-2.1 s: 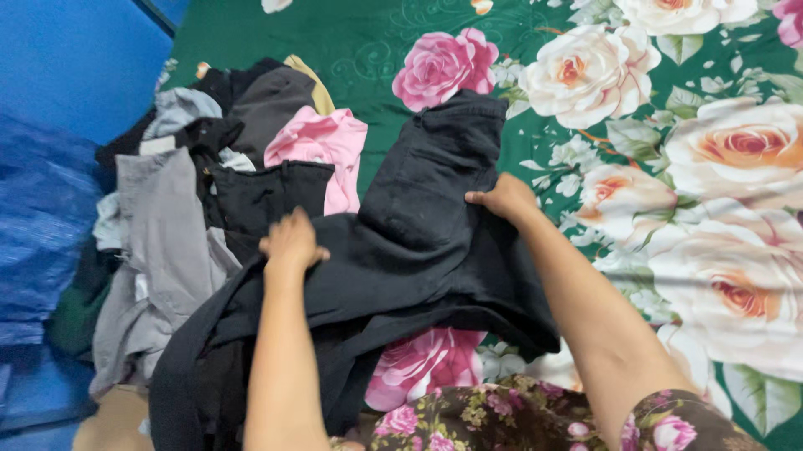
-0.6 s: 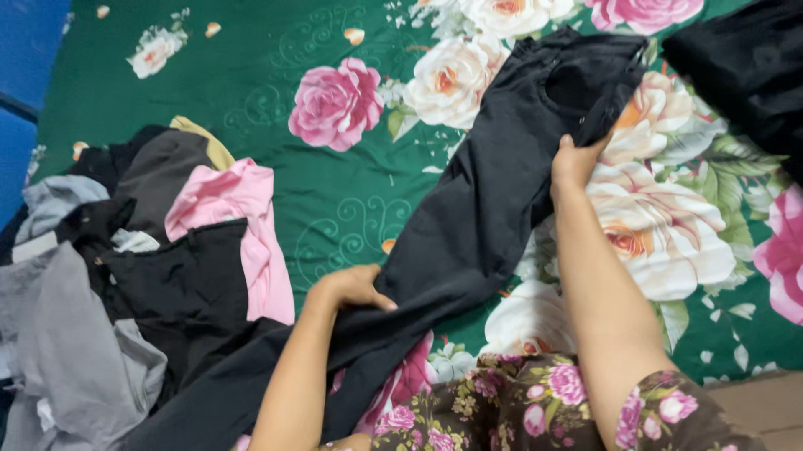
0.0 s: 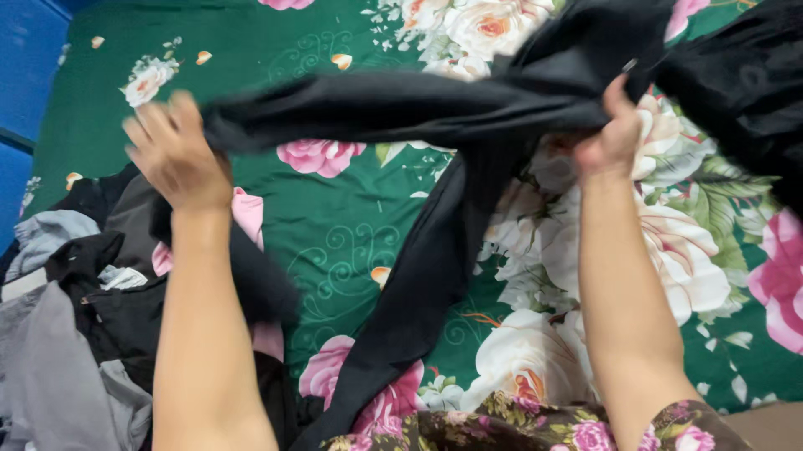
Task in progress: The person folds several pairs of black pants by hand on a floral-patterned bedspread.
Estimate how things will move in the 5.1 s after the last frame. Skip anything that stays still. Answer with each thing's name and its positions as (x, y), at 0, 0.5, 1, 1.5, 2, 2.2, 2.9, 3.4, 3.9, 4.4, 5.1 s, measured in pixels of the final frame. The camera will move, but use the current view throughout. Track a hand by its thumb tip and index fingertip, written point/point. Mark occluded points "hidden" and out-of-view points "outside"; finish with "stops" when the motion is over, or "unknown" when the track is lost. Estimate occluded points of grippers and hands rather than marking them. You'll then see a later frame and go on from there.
black jeans: (508, 119) (526, 196) (535, 198) (540, 188) (524, 190) (517, 188) (494, 196) (491, 209) (501, 217) (507, 210) (489, 229)
left hand: (219, 138)/(203, 119) (427, 344)/(408, 312) (409, 267)/(381, 248) (352, 94)/(338, 70) (348, 245)/(343, 243) (308, 254)/(294, 268) (193, 260)/(198, 259) (124, 285)/(123, 273) (215, 271)/(199, 265) (202, 311)/(185, 321) (162, 403)/(109, 413)
right hand: (621, 77)/(605, 61) (623, 170)/(626, 165) (635, 174)/(640, 172) (631, 182)/(637, 180) (636, 186)/(629, 180) (619, 201)/(619, 190) (627, 219)/(622, 212) (643, 221)/(629, 213) (645, 222)/(630, 209) (639, 218)/(625, 211) (639, 246)/(628, 228)

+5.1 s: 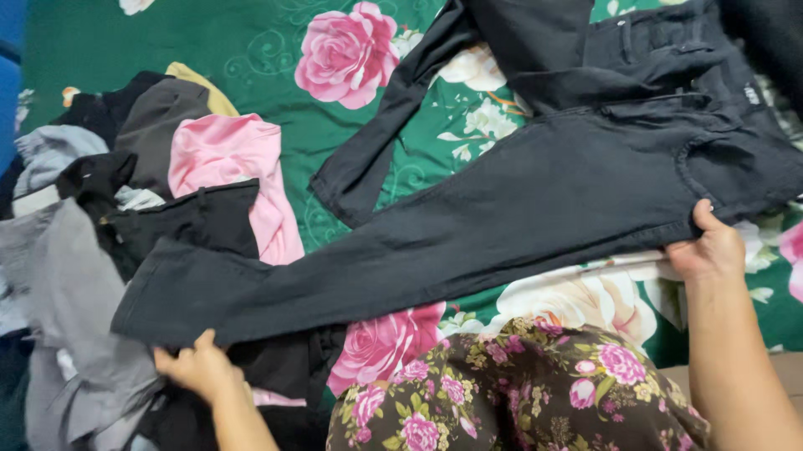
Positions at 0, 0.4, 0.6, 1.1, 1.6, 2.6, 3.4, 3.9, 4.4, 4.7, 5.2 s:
black jeans: (533, 182) (552, 192) (550, 200) (553, 185) (553, 185) (553, 185) (553, 185) (552, 161) (545, 164) (553, 153) (560, 146)
left hand: (211, 323)/(162, 328) (128, 274)/(128, 262) (124, 238)/(120, 218) (342, 229)/(328, 201) (443, 250)/(444, 213) (444, 251)/(444, 215) (498, 69)/(505, 23) (497, 40)/(493, 26) (585, 47)/(580, 24) outside outside
right hand: (702, 202)/(691, 185) (747, 158)/(735, 139) (753, 173)/(747, 158) (585, 212)/(598, 178) (603, 174)/(637, 135) (633, 144)/(675, 112) (622, 135)/(667, 103) (620, 130)/(666, 95) (621, 126)/(667, 91) (618, 123)/(664, 85) (618, 120)/(666, 81)

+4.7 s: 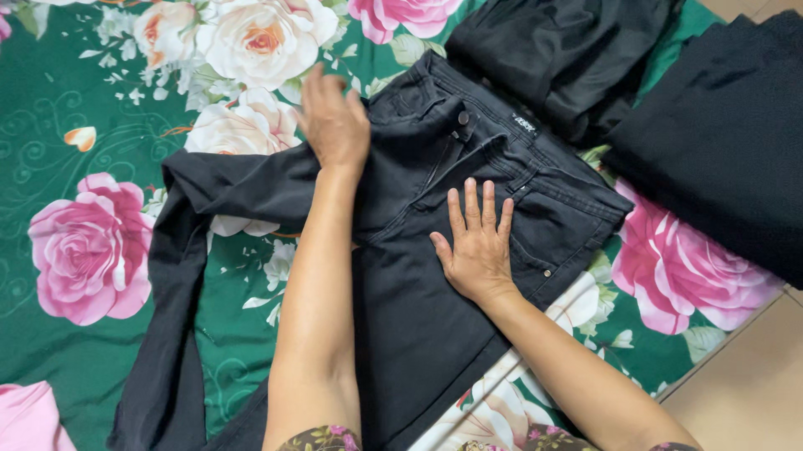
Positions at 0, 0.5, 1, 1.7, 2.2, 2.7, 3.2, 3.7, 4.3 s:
black jeans: (401, 257) (411, 233) (409, 225) (430, 291) (409, 326) (398, 331) (375, 385) (364, 403) (356, 397)
left hand: (354, 93)/(341, 82) (426, 65)/(432, 62) (426, 58)/(403, 40) (468, 295)/(472, 264) outside/(375, 440) outside/(388, 425) (229, 376)/(198, 373) outside outside
right hand: (433, 236)/(453, 190) (434, 229)/(454, 182) (447, 224)/(454, 183) (589, 230)/(592, 214) (606, 207)/(623, 192) (609, 209)/(645, 193) (455, 275)/(471, 232) (448, 282)/(468, 237) (400, 262)/(388, 232)

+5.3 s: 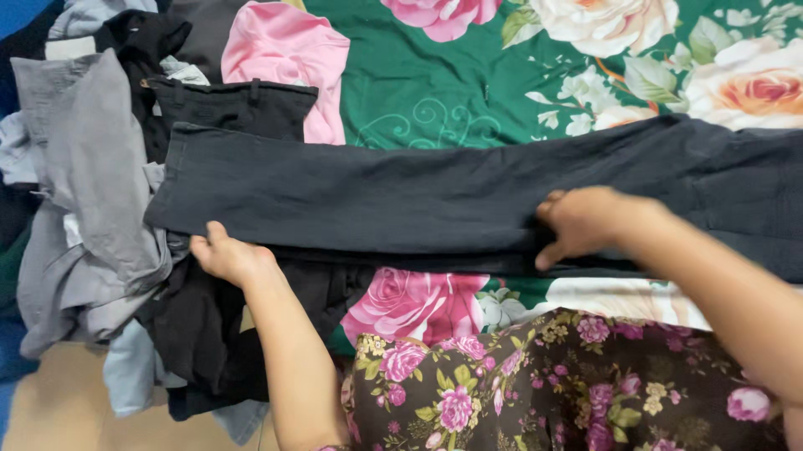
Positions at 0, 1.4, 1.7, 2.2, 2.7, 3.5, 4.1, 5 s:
black jeans: (502, 207) (608, 213) (608, 213) (608, 213) (591, 228) (552, 217) (552, 217) (590, 219)
left hand: (213, 222)/(206, 218) (439, 186)/(407, 146) (637, 227)/(666, 178) (596, 193)/(621, 160) (571, 160)/(567, 145) (321, 194)/(287, 153) (315, 263)/(307, 264) (333, 224)/(325, 216)
right hand: (549, 261)/(554, 223) (709, 241)/(726, 201) (709, 237)/(777, 188) (712, 240)/(765, 194) (731, 224)/(769, 184) (724, 213)/(770, 169) (681, 238)/(715, 181) (598, 310)/(582, 266)

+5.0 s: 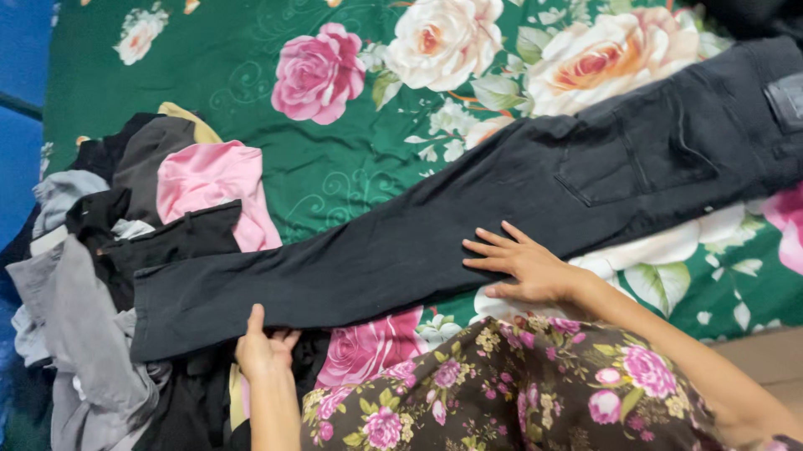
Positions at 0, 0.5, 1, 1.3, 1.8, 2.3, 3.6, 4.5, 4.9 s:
black jeans: (470, 219) (560, 167) (588, 166) (574, 160) (586, 163) (584, 171) (353, 184) (358, 218) (441, 181)
left hand: (254, 306)/(252, 301) (520, 214)/(520, 213) (542, 249)/(533, 208) (626, 222)/(640, 160) (493, 245)/(492, 204) (428, 215)/(419, 213) (435, 230)/(431, 222) (310, 236)/(311, 227) (390, 172)/(379, 164)
right hand: (488, 297)/(466, 263) (661, 146)/(586, 136) (708, 162)/(644, 132) (714, 176)/(642, 141) (684, 142)/(696, 120) (717, 139)/(732, 123) (336, 183)/(347, 172) (390, 175)/(409, 159) (492, 200)/(506, 192)

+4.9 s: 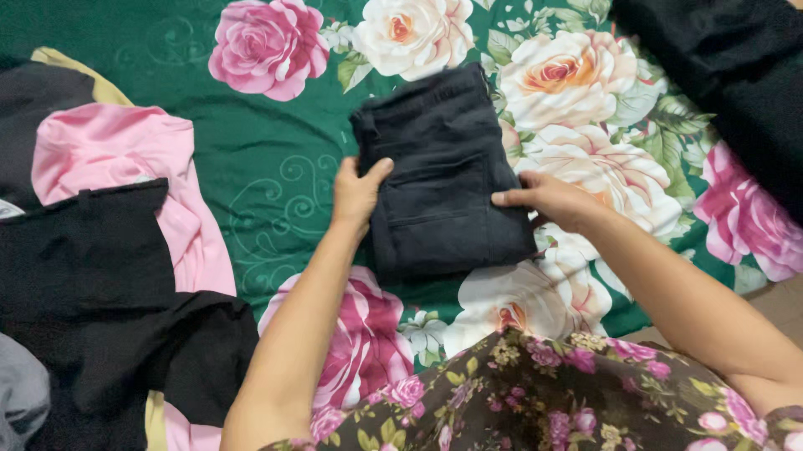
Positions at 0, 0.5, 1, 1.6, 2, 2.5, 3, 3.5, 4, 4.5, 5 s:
black jeans: (439, 175) (449, 191) (449, 191) (449, 191) (449, 191) (470, 187) outside outside outside hidden hidden
left hand: (391, 161)/(374, 151) (442, 174)/(425, 130) (444, 172)/(425, 129) (425, 157)/(406, 114) (436, 192)/(424, 149) (378, 143)/(370, 133) (585, 163)/(563, 117) (580, 151)/(564, 101) (569, 159)/(548, 113) (401, 213)/(398, 172) (140, 257)/(113, 274)
right hand: (497, 199)/(501, 192) (445, 185)/(446, 135) (451, 183)/(453, 133) (466, 163)/(468, 121) (475, 159)/(505, 116) (512, 150)/(498, 143) outside outside (539, 118)/(551, 85) (534, 127)/(539, 103) (440, 180)/(432, 155)

